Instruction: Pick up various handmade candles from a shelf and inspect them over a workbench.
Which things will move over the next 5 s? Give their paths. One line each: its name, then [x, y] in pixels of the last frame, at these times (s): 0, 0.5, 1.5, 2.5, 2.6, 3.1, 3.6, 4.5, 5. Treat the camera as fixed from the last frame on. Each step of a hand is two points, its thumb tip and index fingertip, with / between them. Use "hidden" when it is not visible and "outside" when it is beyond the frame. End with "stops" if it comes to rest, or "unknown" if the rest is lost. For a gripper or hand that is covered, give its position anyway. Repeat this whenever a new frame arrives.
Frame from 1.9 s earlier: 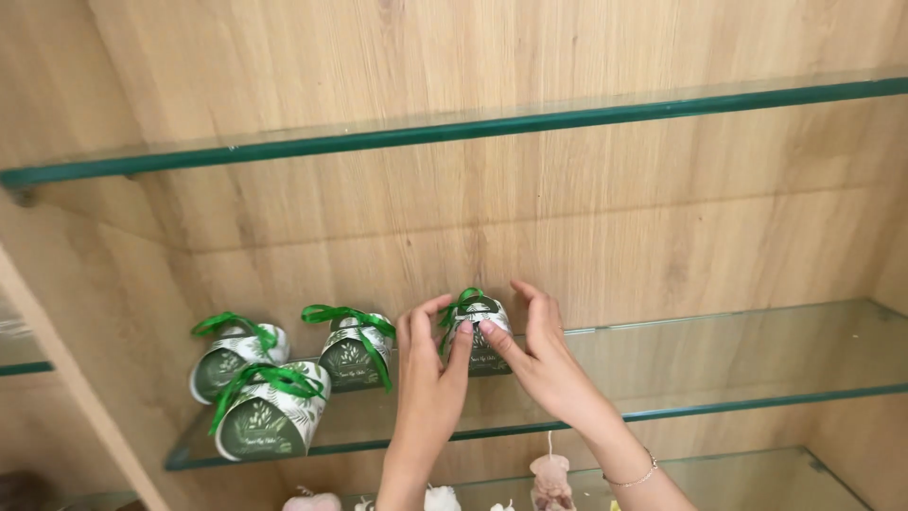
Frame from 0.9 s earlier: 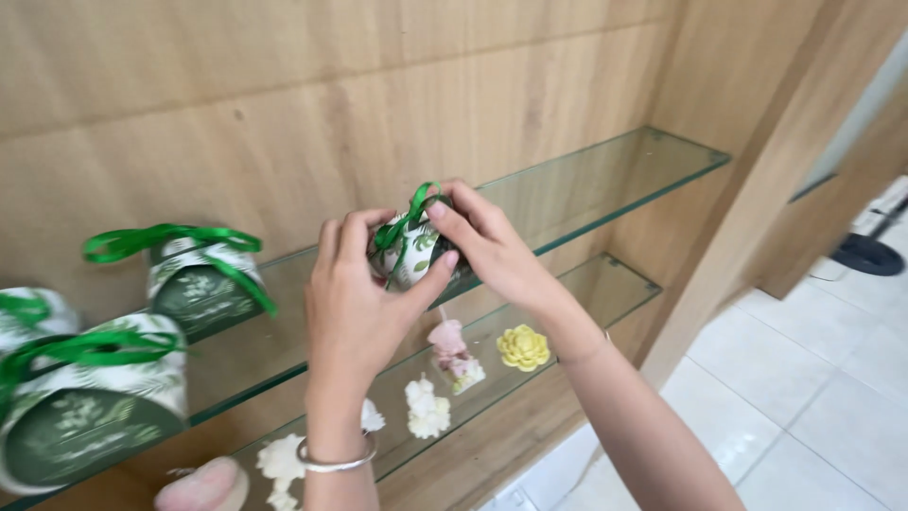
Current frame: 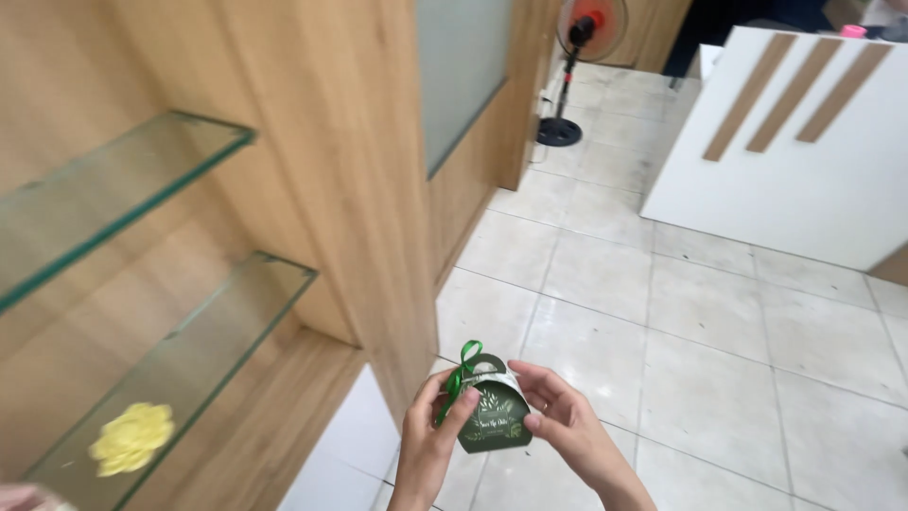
green leaf-print gift box with ribbon: [490, 409] [601, 299] [649, 102] [666, 9] [668, 9] outside outside outside outside
left hand: [473, 389]/[472, 371] [588, 308]/[569, 292] [629, 101]/[629, 111] [655, 9]/[653, 16] [657, 8]/[656, 15] outside outside outside outside
right hand: [522, 418]/[508, 367] [631, 307]/[615, 291] [668, 107]/[666, 109] [677, 15]/[675, 18] [679, 14]/[677, 18] outside outside outside outside

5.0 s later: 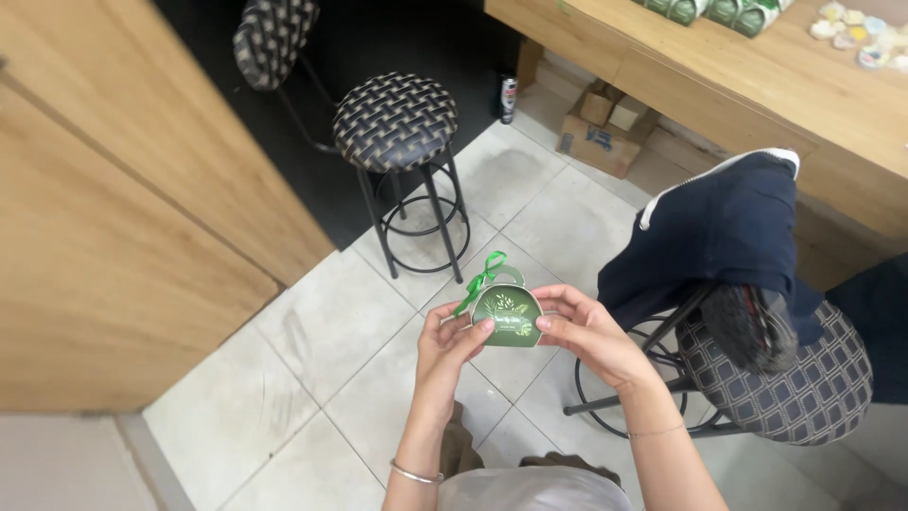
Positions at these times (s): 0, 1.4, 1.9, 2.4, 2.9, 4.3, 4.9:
green leaf-print gift box with ribbon: [505, 312] outside outside outside outside outside hidden
left hand: [487, 324]/[466, 304] [641, 16]/[636, 16] outside outside/[660, 16] [684, 2]/[660, 21] outside [511, 54]/[494, 58]
right hand: [540, 320]/[529, 297] [669, 20]/[674, 24] outside [723, 22]/[744, 7] [709, 44]/[739, 28] outside [528, 64]/[500, 65]

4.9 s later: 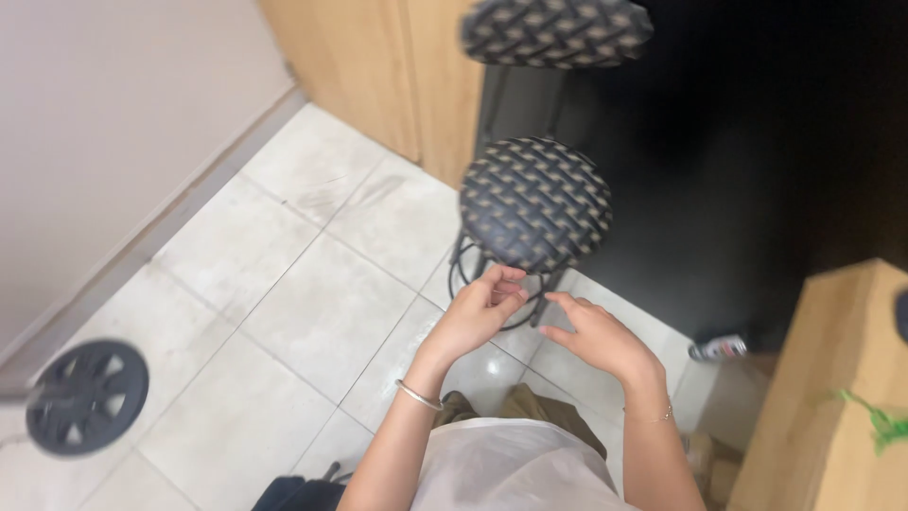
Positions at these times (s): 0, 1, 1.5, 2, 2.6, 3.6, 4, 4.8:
left hand: [519, 298]/[523, 277] [118, 295]/[121, 305] outside outside outside unknown
right hand: [543, 331]/[549, 295] [121, 260]/[109, 251] outside outside outside unknown

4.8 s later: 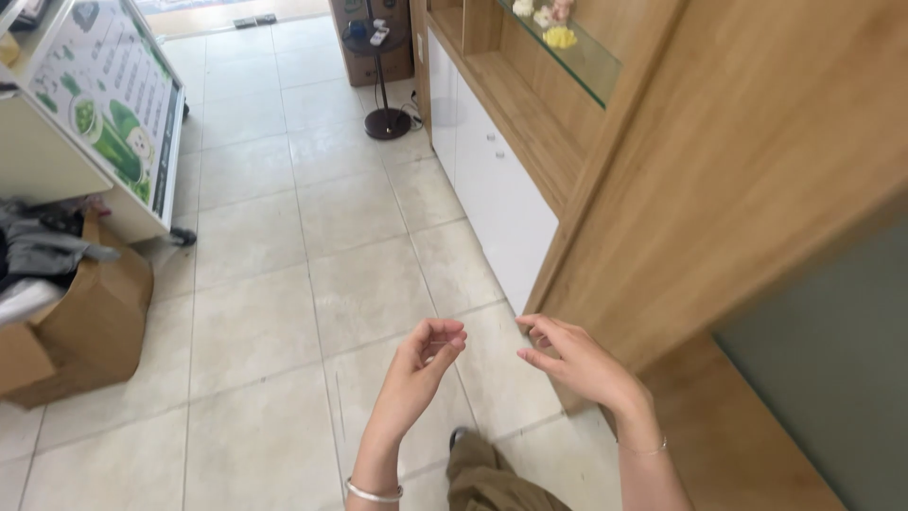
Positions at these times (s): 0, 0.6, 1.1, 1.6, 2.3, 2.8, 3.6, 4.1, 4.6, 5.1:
green leaf-print gift box with ribbon: hidden hidden outside outside outside outside outside [359, 34] [308, 123] [344, 272]
left hand: [459, 340]/[461, 331] [406, 116]/[411, 115] [400, 11]/[408, 8] outside outside outside outside [356, 12]/[388, 39] [311, 93]/[332, 140] [362, 242]/[384, 296]
right hand: [518, 351]/[517, 324] [437, 121]/[441, 111] [427, 17]/[434, 15] outside outside outside outside [356, 46]/[345, 66] [298, 133]/[297, 157] [320, 282]/[313, 318]

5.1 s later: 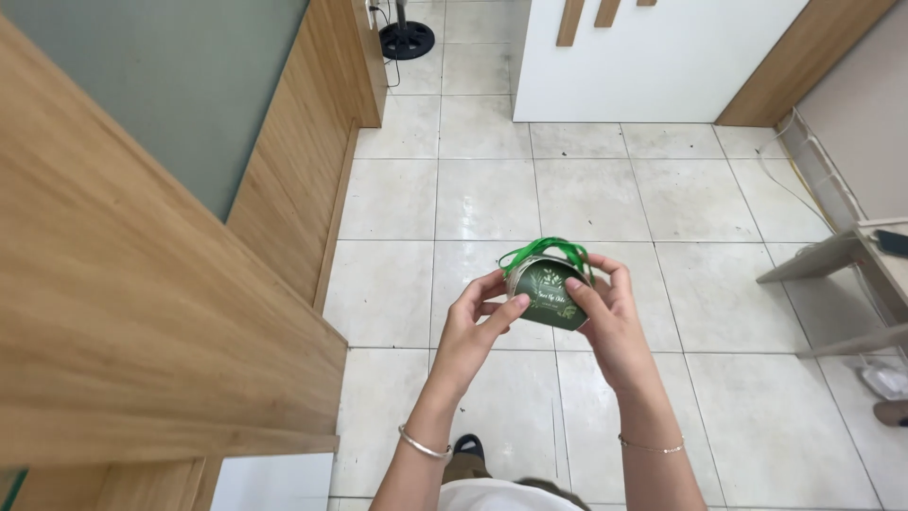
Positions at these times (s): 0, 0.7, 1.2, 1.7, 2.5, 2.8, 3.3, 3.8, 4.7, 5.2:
green leaf-print gift box with ribbon: [548, 288] [550, 58] outside outside outside outside outside outside outside outside
left hand: [524, 299]/[507, 273] [536, 51]/[516, 56] outside outside outside outside outside outside outside outside
right hand: [575, 281]/[582, 257] [566, 48]/[566, 47] outside outside outside outside outside outside outside outside

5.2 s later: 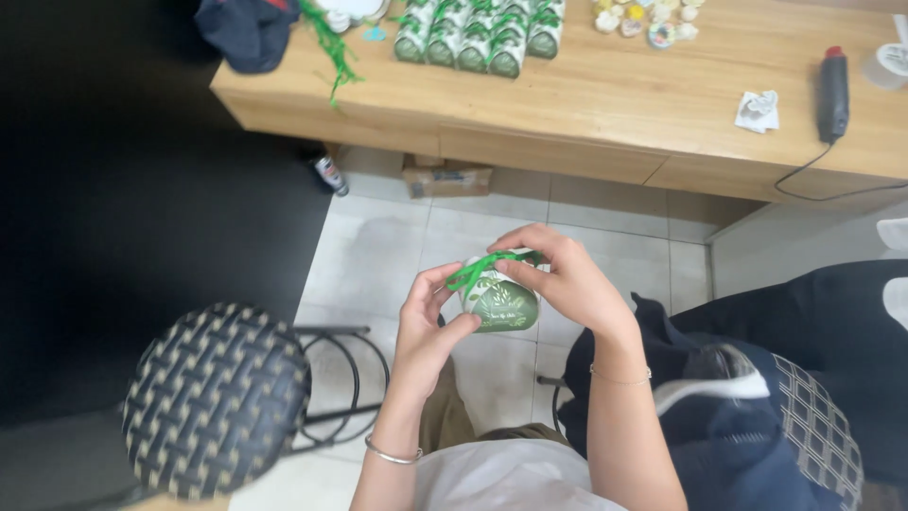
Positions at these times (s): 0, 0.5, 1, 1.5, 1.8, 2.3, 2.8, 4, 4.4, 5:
green leaf-print gift box with ribbon: [501, 295] [496, 122] [532, 84] [545, 69] [540, 68] [540, 65] [541, 36] hidden hidden hidden
left hand: [478, 321]/[462, 269] [474, 135]/[475, 98] [512, 97]/[515, 79] [532, 119]/[523, 112] [535, 103]/[530, 109] [534, 96]/[526, 101] [517, 110]/[513, 110] [313, 385]/[295, 388] outside outside
right hand: [504, 267]/[496, 251] [507, 96]/[508, 93] [542, 58]/[544, 57] [554, 70]/[561, 62] [550, 75]/[551, 66] [547, 71]/[549, 53] [530, 50]/[533, 25] [280, 317]/[265, 329] outside outside

